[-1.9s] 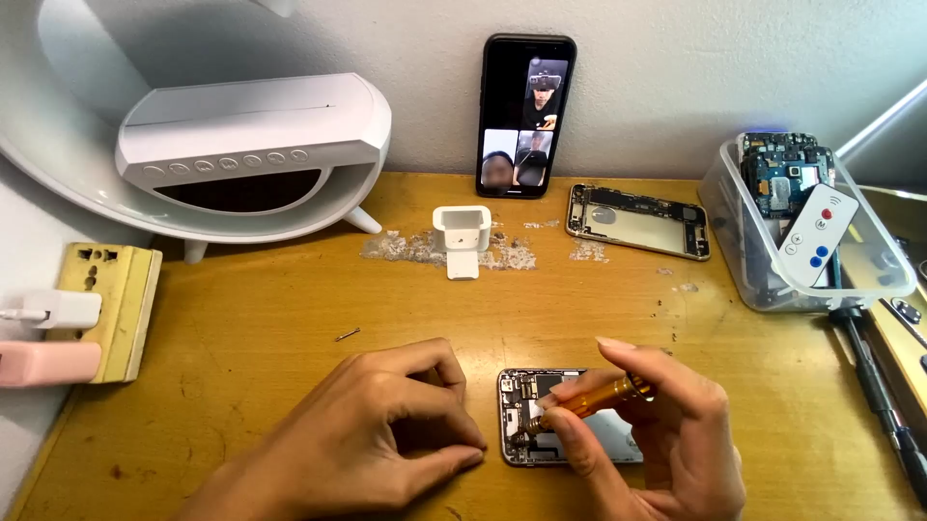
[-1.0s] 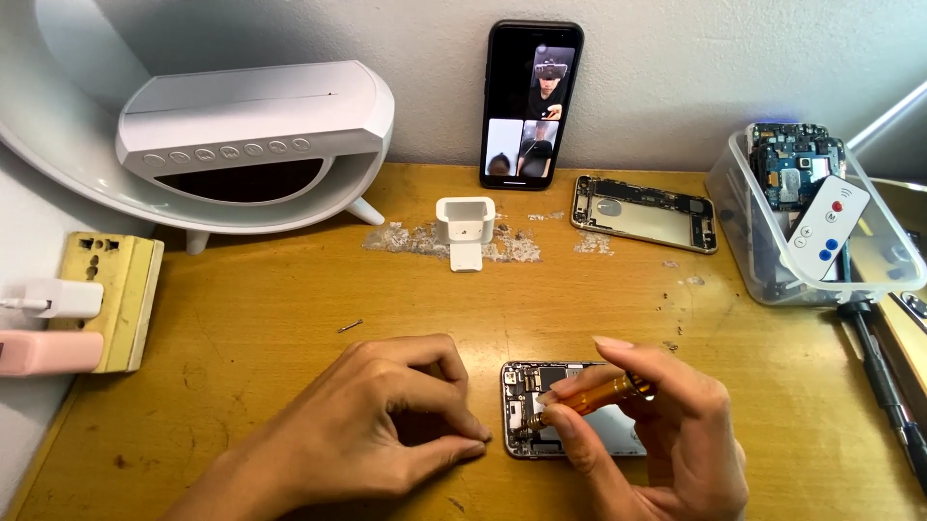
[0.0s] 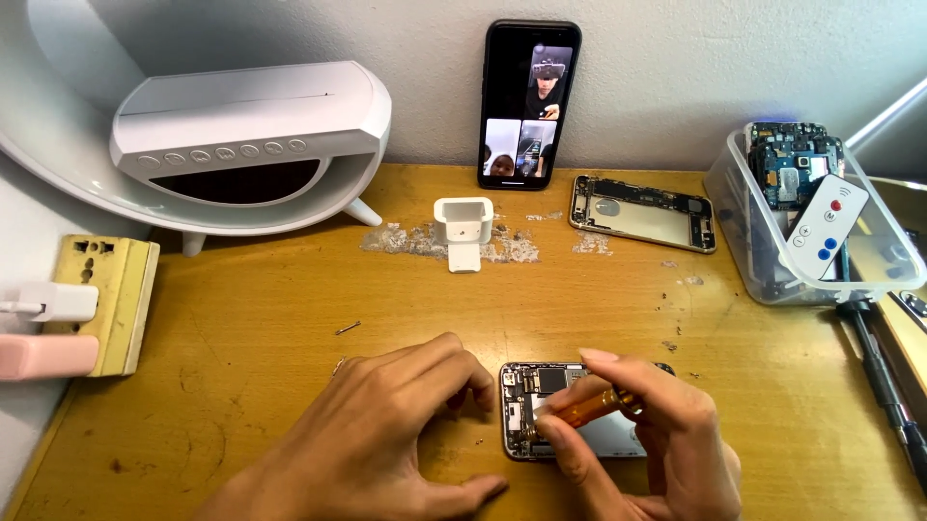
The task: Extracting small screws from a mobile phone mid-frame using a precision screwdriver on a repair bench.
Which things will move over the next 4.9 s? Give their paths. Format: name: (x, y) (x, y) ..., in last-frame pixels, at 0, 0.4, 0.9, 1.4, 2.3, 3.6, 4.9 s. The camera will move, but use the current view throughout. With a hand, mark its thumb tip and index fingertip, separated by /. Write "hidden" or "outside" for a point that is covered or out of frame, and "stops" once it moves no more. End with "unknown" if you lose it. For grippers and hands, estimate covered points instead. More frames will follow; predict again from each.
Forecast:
orange precision screwdriver: (588, 410) (585, 414) (552, 446) hidden hidden hidden (603, 413)
left hand: (497, 485)/(476, 417) (534, 490)/(510, 348) (528, 464)/(513, 364) (509, 465)/(514, 361) (528, 465)/(514, 366) (510, 469)/(516, 366) (518, 442)/(504, 426)
right hand: (542, 415)/(597, 354) (534, 421)/(591, 361) (502, 437)/(549, 409) (502, 472)/(490, 432) (508, 452)/(505, 422) (511, 461)/(515, 415) (559, 436)/(627, 361)

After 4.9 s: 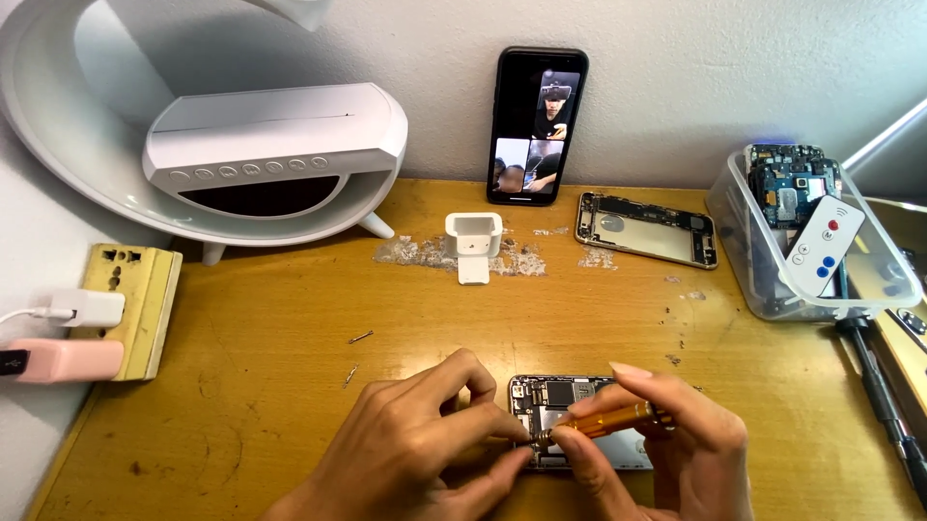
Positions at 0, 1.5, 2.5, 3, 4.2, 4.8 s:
orange precision screwdriver: (605, 421) (603, 402) (599, 404) (583, 422) hidden (549, 435)
left hand: (523, 448)/(510, 432) (462, 435)/(481, 453) (457, 444)/(479, 461) (522, 480)/(526, 382) (519, 463)/(522, 375) (524, 469)/(524, 377)
right hand: (563, 443)/(629, 371) (559, 408)/(619, 357) (551, 415)/(608, 360) (538, 426)/(586, 378) (504, 445)/(484, 432) (516, 444)/(535, 391)

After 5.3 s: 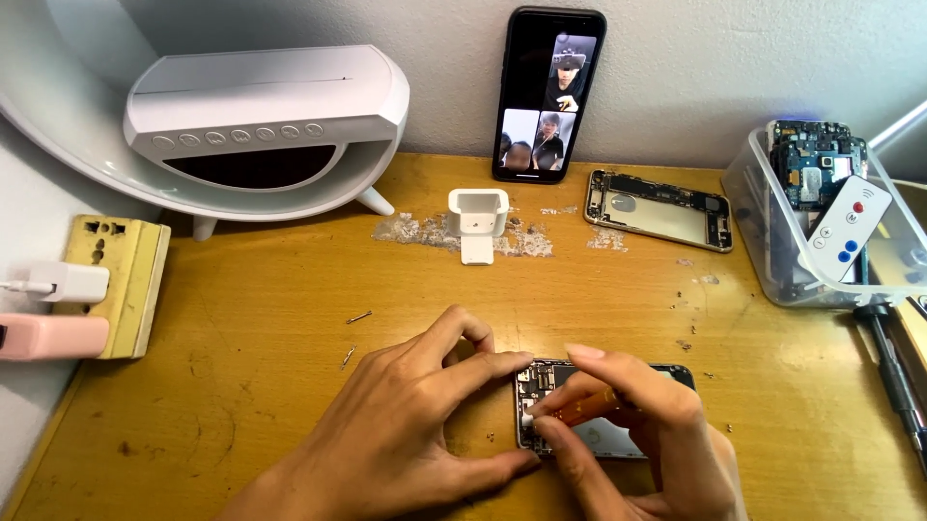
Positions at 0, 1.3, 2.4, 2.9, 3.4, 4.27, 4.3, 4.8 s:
orange precision screwdriver: (582, 408) (555, 425) (552, 429) (575, 418) (596, 408) (623, 379) (621, 381) (610, 386)
left hand: (533, 460)/(529, 361) (528, 454)/(531, 367) (534, 455)/(529, 361) (531, 455)/(529, 359) (535, 464)/(532, 358) (495, 429)/(492, 427) (492, 431)/(488, 430) (484, 438)/(482, 440)
right hand: (538, 420)/(582, 354) (507, 413)/(541, 376) (539, 442)/(523, 381) (526, 436)/(516, 399) (547, 431)/(609, 331) (561, 393)/(638, 321) (560, 393)/(636, 322) (552, 400)/(618, 333)

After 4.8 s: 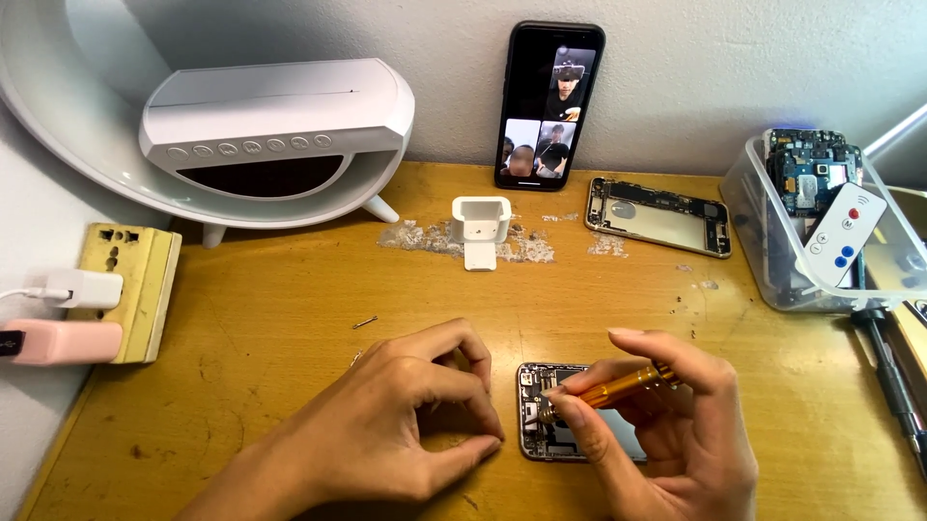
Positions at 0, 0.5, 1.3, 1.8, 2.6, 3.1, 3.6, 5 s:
orange precision screwdriver: (614, 389) (610, 390) (610, 390) (612, 389) (608, 391) (597, 367) (569, 375) (551, 361)
left hand: (490, 441)/(489, 443) (489, 442)/(488, 445) (503, 449)/(487, 432) (475, 423)/(492, 423) (484, 425)/(491, 426) (554, 470)/(538, 351) (555, 466)/(540, 379) (559, 468)/(544, 376)
right hand: (557, 403)/(622, 338) (556, 404)/(615, 339) (556, 409)/(614, 340) (557, 408)/(616, 338) (552, 408)/(615, 339) (551, 382)/(601, 324) (523, 385)/(565, 327) (532, 380)/(549, 308)

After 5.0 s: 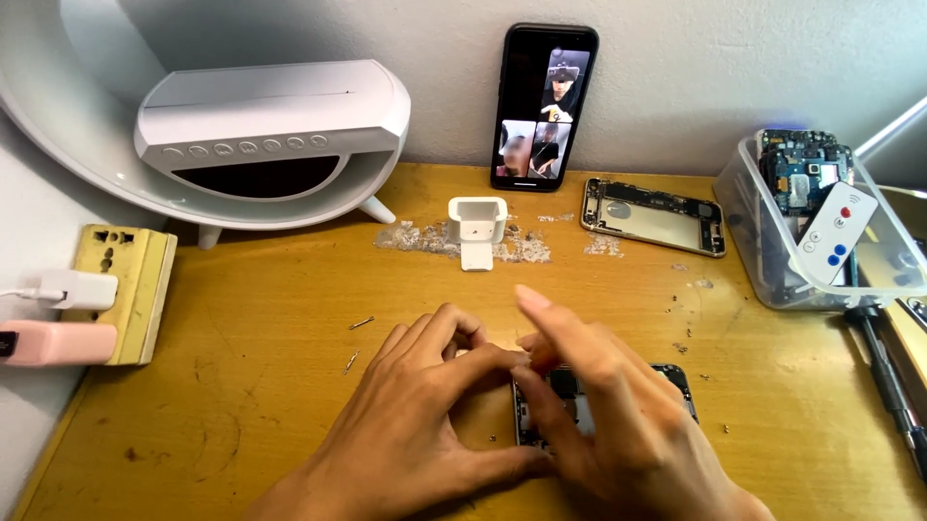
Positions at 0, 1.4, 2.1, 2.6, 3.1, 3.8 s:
orange precision screwdriver: (543, 355) (567, 353) (594, 338) (586, 339) (545, 355) (559, 350)
left hand: (552, 462)/(537, 372) (545, 467)/(555, 342) (543, 469)/(532, 358) (545, 467)/(524, 368) (549, 464)/(526, 379) (549, 463)/(521, 370)
right hand: (524, 375)/(540, 302) (548, 375)/(576, 301) (555, 357)/(614, 285) (551, 358)/(601, 290) (516, 361)/(535, 307) (523, 363)/(549, 285)

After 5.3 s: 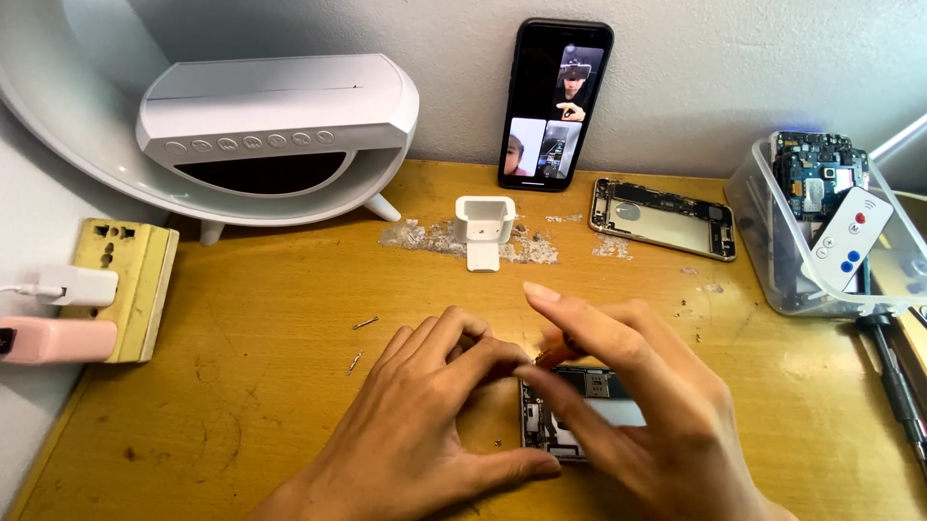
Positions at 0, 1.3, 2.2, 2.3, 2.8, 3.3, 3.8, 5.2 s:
orange precision screwdriver: (561, 349) (587, 333) (608, 334) (594, 344) (596, 342) (614, 369) (609, 403) (608, 409)
left hand: (557, 469)/(531, 371) (554, 470)/(534, 368) (498, 370)/(505, 354) (498, 368)/(509, 351) (496, 365)/(507, 349) (545, 453)/(533, 374) (552, 450)/(545, 378) (554, 451)/(543, 377)
right hand: (528, 376)/(544, 292) (563, 360)/(586, 273) (572, 353)/(609, 269) (559, 360)/(593, 287) (561, 357)/(591, 289) (567, 398)/(593, 363) (566, 414)/(546, 391) (569, 416)/(559, 399)

